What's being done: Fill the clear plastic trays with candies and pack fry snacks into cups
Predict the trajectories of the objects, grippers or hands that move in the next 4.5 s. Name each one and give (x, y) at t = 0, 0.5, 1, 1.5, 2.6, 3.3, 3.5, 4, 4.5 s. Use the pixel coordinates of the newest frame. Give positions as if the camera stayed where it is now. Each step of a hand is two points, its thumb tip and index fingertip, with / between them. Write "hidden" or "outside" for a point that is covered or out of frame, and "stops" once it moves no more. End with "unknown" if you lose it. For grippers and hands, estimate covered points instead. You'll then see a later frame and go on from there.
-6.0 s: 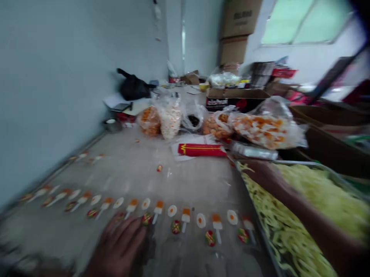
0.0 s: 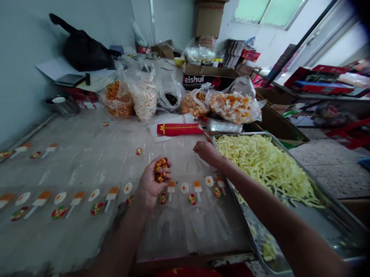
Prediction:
handful of small orange candies: (161, 170) (172, 169) (179, 180) (144, 164) (139, 187) (127, 184) (124, 180) (133, 184) (117, 187)
small orange candy: hidden hidden (192, 166) (175, 154) stops
small orange candy: hidden hidden hidden hidden (171, 186) (161, 151) (155, 154) hidden hidden
left hand: (163, 158)/(165, 159) (172, 158)/(173, 159) (180, 168)/(181, 171) (144, 155)/(144, 156) (136, 175)/(140, 173) (128, 172)/(132, 166) (122, 165)/(130, 162) (131, 165)/(139, 170) (116, 171)/(125, 170)
right hand: (197, 151)/(194, 153) (184, 155)/(183, 155) (193, 170)/(190, 164) (176, 155)/(174, 157) (176, 185)/(170, 186) (161, 151)/(160, 150) (156, 155)/(153, 157) (135, 163)/(129, 163) (127, 160)/(128, 158)

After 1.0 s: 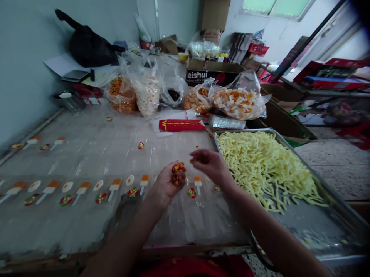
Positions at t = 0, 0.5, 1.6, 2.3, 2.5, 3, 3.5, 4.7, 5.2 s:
handful of small orange candies: (178, 174) (145, 158) (140, 179) (128, 176) (126, 172) (134, 176) (119, 179) (94, 179) (94, 175)
small orange candy: (191, 160) (175, 150) stops
small orange candy: hidden hidden (170, 180) (162, 146) (156, 149) hidden hidden hidden (135, 153)
left hand: (180, 163)/(180, 165) (145, 149)/(145, 150) (137, 168)/(140, 166) (129, 164)/(133, 159) (124, 158)/(131, 155) (132, 159)/(140, 163) (118, 163)/(127, 163) (90, 171)/(101, 160) (93, 165)/(95, 162)
right hand: (192, 164)/(190, 158) (177, 150)/(175, 152) (175, 179)/(169, 179) (162, 145)/(160, 145) (157, 150)/(154, 152) (136, 157)/(130, 156) (129, 153)/(130, 152) (116, 153)/(118, 154) (96, 158)/(97, 158)

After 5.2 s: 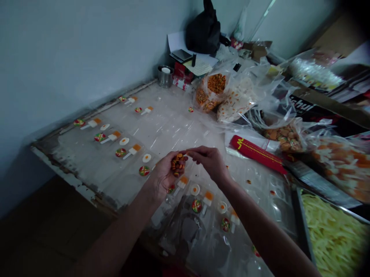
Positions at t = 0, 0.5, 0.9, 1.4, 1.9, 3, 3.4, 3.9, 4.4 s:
handful of small orange candies: (178, 164) (160, 157) (159, 155) (131, 158) (89, 162) (93, 152) (109, 145) (116, 135) (121, 133)
small orange candy: hidden hidden hidden (174, 133) (162, 132) stops
left hand: (180, 154)/(184, 153) (162, 139)/(163, 147) (162, 137)/(163, 146) (130, 140)/(133, 147) (87, 147)/(88, 147) (94, 137)/(99, 142) (113, 124)/(114, 132) (115, 115)/(118, 125) (116, 110)/(125, 123)
right hand: (190, 152)/(187, 150) (184, 142)/(182, 143) (173, 140)/(172, 143) (173, 134)/(175, 136) (163, 133)/(166, 131) (147, 130)/(147, 127) (148, 120)/(146, 118) (147, 121)/(153, 121) (123, 119)/(126, 120)

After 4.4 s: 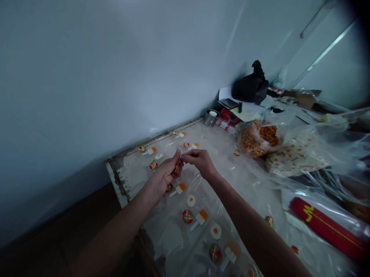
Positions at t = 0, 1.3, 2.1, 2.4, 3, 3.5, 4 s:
handful of small orange candies: (177, 168) (165, 157) (145, 158) (146, 175) (163, 172) (166, 183) (145, 165)
left hand: (179, 147)/(181, 159) (171, 143)/(170, 150) (147, 151)/(149, 145) (148, 161)/(149, 156) (169, 154)/(165, 161) (173, 159)/(167, 172) (149, 151)/(150, 151)
right hand: (182, 155)/(182, 155) (170, 143)/(167, 142) (171, 130)/(168, 130) (173, 129)/(170, 128) (177, 138)/(172, 136) (173, 168)/(167, 166) (199, 124)/(198, 124)

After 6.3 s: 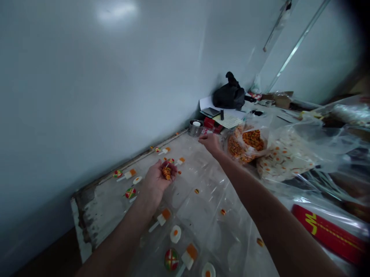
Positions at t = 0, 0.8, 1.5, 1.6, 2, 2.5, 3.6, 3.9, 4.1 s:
handful of small orange candies: (168, 170) (164, 166) (179, 179) (181, 178) (191, 169) (186, 169) (202, 179) (196, 178) (193, 172)
left hand: (162, 163)/(166, 162) (160, 155)/(164, 156) (179, 169)/(180, 169) (180, 169)/(181, 169) (188, 157)/(191, 159) (181, 157)/(189, 158) (199, 169)/(201, 169) (197, 170)/(198, 170) (193, 165)/(194, 164)

